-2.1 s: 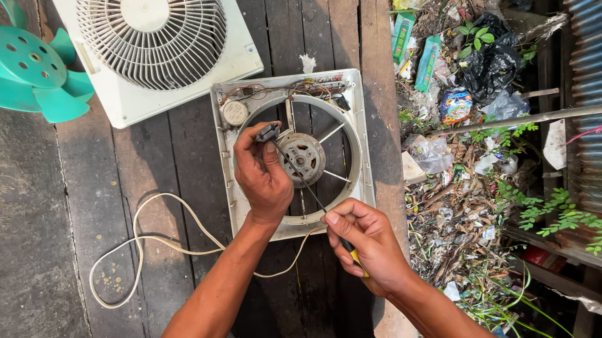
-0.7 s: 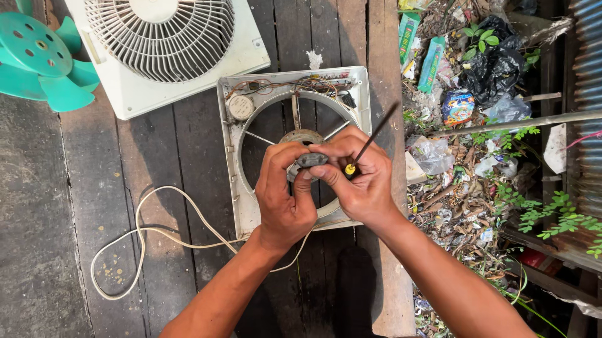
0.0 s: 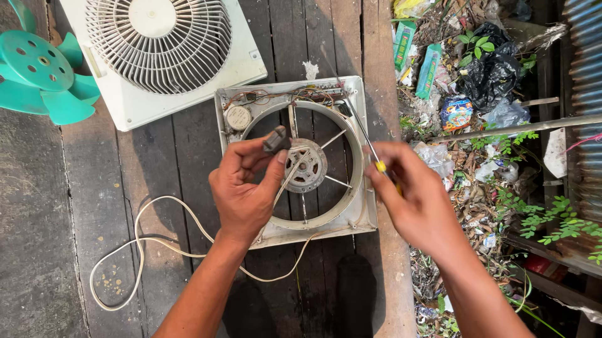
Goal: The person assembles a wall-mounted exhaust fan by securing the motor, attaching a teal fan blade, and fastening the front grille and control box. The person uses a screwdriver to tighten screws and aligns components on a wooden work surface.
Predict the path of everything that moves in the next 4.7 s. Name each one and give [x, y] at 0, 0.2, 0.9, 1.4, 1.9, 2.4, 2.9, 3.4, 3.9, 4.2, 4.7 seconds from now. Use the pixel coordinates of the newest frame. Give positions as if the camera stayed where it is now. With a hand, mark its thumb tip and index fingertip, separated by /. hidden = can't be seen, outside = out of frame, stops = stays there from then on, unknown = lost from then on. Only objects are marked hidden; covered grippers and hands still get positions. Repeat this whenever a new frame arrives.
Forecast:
black plug on white power cord: [275, 140] [262, 139] [261, 138] [269, 141] [286, 137] [286, 136] [286, 137] [281, 140] [282, 143] [286, 145] [288, 149]
yellow and black screwdriver: [378, 161] [370, 216] [377, 218] [378, 216] [367, 220] [362, 220] [362, 219] [352, 211] [361, 212] [351, 208] [355, 213]
left hand: [282, 156]/[273, 142] [270, 153]/[257, 142] [269, 155]/[256, 144] [277, 151]/[261, 136] [292, 146]/[280, 127] [288, 146]/[278, 126] [288, 150]/[281, 133] [283, 153]/[275, 136] [285, 155]/[276, 138] [288, 156]/[282, 141] [289, 158]/[282, 144]
right hand: [372, 175]/[368, 152] [375, 232]/[372, 204] [386, 232]/[385, 213] [385, 227]/[380, 210] [373, 229]/[370, 213] [360, 230]/[360, 218] [366, 223]/[356, 234] [351, 220]/[350, 210] [357, 217]/[356, 206] [352, 215]/[351, 208] [354, 224]/[354, 212]

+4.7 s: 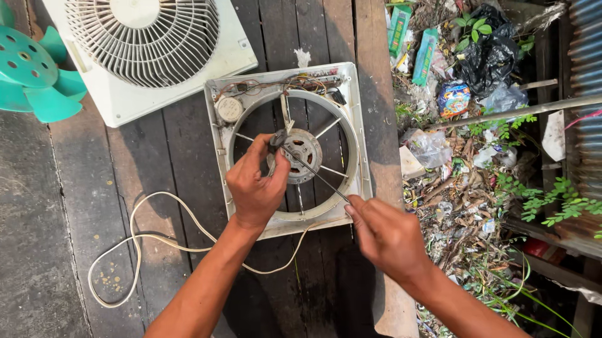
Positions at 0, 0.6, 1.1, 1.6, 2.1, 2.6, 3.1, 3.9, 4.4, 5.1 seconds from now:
black plug on white power cord: [277, 140] [277, 141] [269, 137] [276, 140] [280, 142] [281, 141] [288, 147] [292, 148] [304, 152] [310, 159]
yellow and black screwdriver: [349, 202] [347, 209] [333, 202] [336, 201] [338, 204] [336, 193] [342, 207] [352, 188] [341, 167] [347, 167]
left hand: [280, 149]/[272, 135] [279, 152]/[273, 135] [272, 148]/[264, 131] [278, 151]/[269, 135] [282, 153]/[275, 137] [285, 155]/[273, 138] [288, 157]/[281, 137] [297, 161]/[284, 143] [306, 169]/[296, 153] [308, 180]/[304, 144]
right hand: [349, 213]/[348, 201] [348, 213]/[346, 215] [336, 203]/[330, 213] [345, 216]/[338, 195] [343, 202]/[333, 214] [341, 205]/[339, 188] [343, 208]/[334, 207] [341, 197]/[344, 202] [297, 174]/[304, 137] [309, 182]/[310, 149]

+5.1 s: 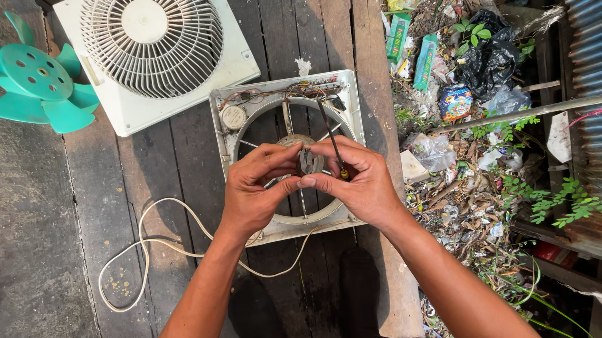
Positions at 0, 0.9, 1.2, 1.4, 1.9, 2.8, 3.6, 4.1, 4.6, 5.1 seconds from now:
black plug on white power cord: [306, 160] [287, 142] [297, 134] [295, 144] [280, 153] [287, 160] [287, 161] stops
yellow and black screwdriver: [341, 167] [338, 162] [337, 155] [334, 162] [391, 167] [312, 156] [299, 155] [288, 159] [284, 169] [276, 168]
left hand: [304, 180]/[299, 145] [285, 153]/[281, 135] [292, 135]/[289, 127] [285, 138]/[288, 137] [271, 151]/[277, 153] [284, 166]/[286, 146] [284, 166]/[286, 148] [285, 167]/[288, 153] [284, 167]/[284, 156] [283, 168]/[283, 158]
right hand: [305, 182]/[306, 150] [304, 171]/[302, 159] [313, 144]/[310, 147] [308, 147]/[307, 148] [413, 192]/[401, 164] [352, 175]/[328, 148] [322, 173]/[309, 153] [338, 182]/[303, 161] [321, 187]/[323, 174] [322, 185]/[313, 163]

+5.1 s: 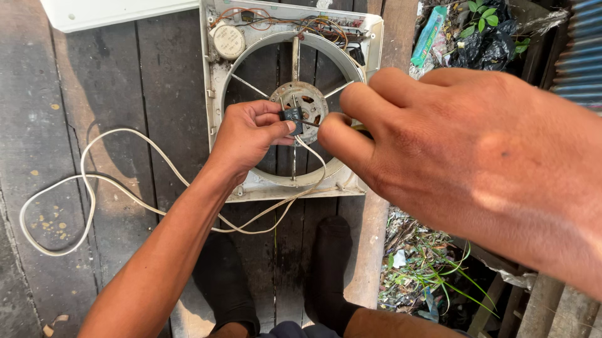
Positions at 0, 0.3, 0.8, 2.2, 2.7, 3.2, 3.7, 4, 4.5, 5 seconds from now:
black plug on white power cord: [293, 120] [292, 119] [290, 118] [284, 127] [286, 125] [291, 120] [204, 93] outside [44, 231] [47, 240]
yellow and black screwdriver: [320, 126] [306, 123] [310, 110] hidden hidden [319, 113] [449, 81] [451, 138] [408, 161] [348, 178]
left hand: [291, 124]/[289, 111] [291, 123]/[288, 111] [287, 120]/[287, 110] [292, 126]/[293, 119] [292, 130]/[292, 122] [290, 127]/[290, 117] [185, 115]/[182, 77] outside [42, 237]/[23, 226] [99, 240]/[59, 227]
right hand: [377, 157]/[376, 128] [366, 160]/[357, 127] [385, 130]/[376, 104] [355, 149]/[362, 149] [361, 134]/[367, 137] [352, 136]/[359, 132] [467, 132]/[463, 127] [483, 174]/[468, 162] [426, 183]/[416, 173] [354, 206]/[347, 190]

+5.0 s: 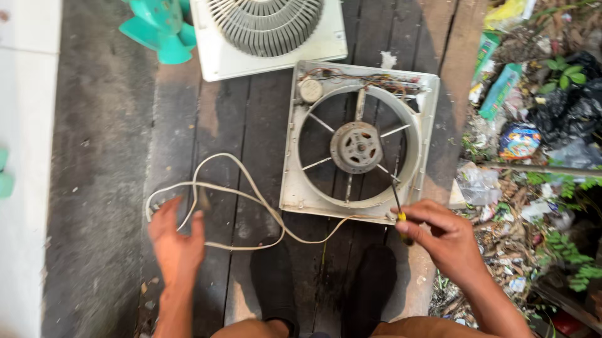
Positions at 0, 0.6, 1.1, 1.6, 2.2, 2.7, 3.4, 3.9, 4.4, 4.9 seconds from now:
yellow and black screwdriver: [400, 211] [216, 164] [164, 164] [178, 149] stops
teal plastic fan blade: [160, 17] [160, 17] [160, 17] [157, 13] [167, 16] [224, 31] [388, 73] [390, 123] [396, 111] [363, 115]
left hand: [198, 215]/[179, 198] [213, 207]/[199, 185] [156, 183]/[145, 173] [147, 148]/[126, 135] [140, 28]/[112, 5] [160, 104]/[108, 50] [320, 127]/[334, 95] [355, 119]/[369, 110] [367, 100]/[372, 99] [329, 99]/[336, 110]
right hand: [402, 228]/[397, 213] [179, 187]/[195, 182] [172, 138]/[185, 138] [137, 12]/outside [134, 5]/outside [198, 52]/[200, 11] [431, 114]/[448, 78] [456, 160]/[451, 148] [471, 148]/[469, 137] [466, 108]/[460, 103]

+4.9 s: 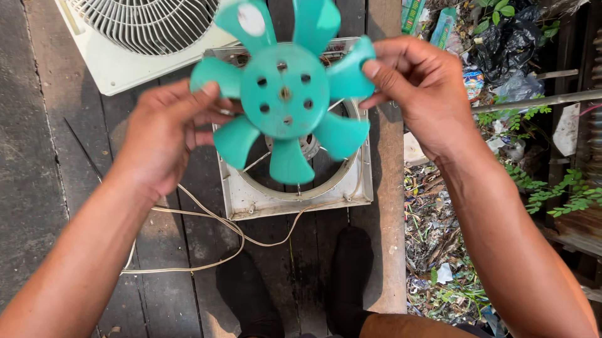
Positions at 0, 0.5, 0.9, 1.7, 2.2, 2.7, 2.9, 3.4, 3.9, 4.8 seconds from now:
teal plastic fan blade: [285, 91] [301, 129] [302, 129] [309, 163] [305, 130] [357, 109] [337, 95] [330, 115] [339, 96] [424, 162]
left hand: [211, 87]/[227, 98] [256, 132]/[265, 138] [255, 131]/[264, 141] [249, 183]/[261, 180] [251, 121]/[261, 129] [250, 139]/[280, 128] [311, 134]/[310, 105] [310, 138]/[306, 125] [221, 108]/[242, 95] [292, 163]/[293, 142]
right hand: [369, 65]/[364, 59] [356, 105]/[351, 99] [358, 104]/[351, 97] [379, 133]/[366, 99] [364, 107]/[362, 96] [387, 83]/[376, 81] [365, 110]/[361, 114] [320, 167]/[312, 170] [388, 101]/[384, 102] [458, 137]/[456, 133]

